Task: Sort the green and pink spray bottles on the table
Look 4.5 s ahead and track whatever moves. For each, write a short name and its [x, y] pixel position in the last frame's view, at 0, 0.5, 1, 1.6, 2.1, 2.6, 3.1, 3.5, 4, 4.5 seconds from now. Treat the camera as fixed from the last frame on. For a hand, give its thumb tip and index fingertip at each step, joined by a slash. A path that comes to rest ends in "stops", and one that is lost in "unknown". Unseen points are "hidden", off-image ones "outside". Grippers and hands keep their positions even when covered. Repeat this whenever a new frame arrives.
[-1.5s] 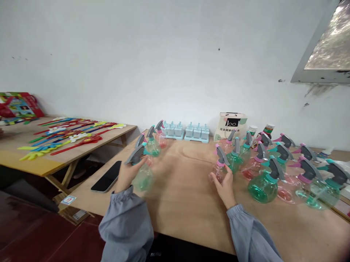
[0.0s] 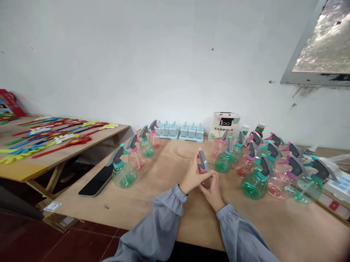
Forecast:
pink spray bottle: [205, 175] [196, 185] [195, 183] [195, 180] [183, 172] [172, 163] [168, 138] stops
green spray bottle with teal trigger: [225, 159] [225, 159] [226, 160] [226, 159] [225, 159] [225, 160] [216, 162] [213, 164] [194, 173] [192, 182]
left hand: [212, 172]/[201, 152] [197, 163]/[199, 160] unknown
right hand: [200, 181]/[207, 170] [225, 164]/[233, 159] [221, 164]/[233, 160] [220, 165]/[233, 161] [219, 164]/[234, 161] [218, 164]/[232, 160] [210, 168]/[223, 160] [207, 169]/[218, 162] [197, 177]/[207, 165] [220, 157]/[228, 155]

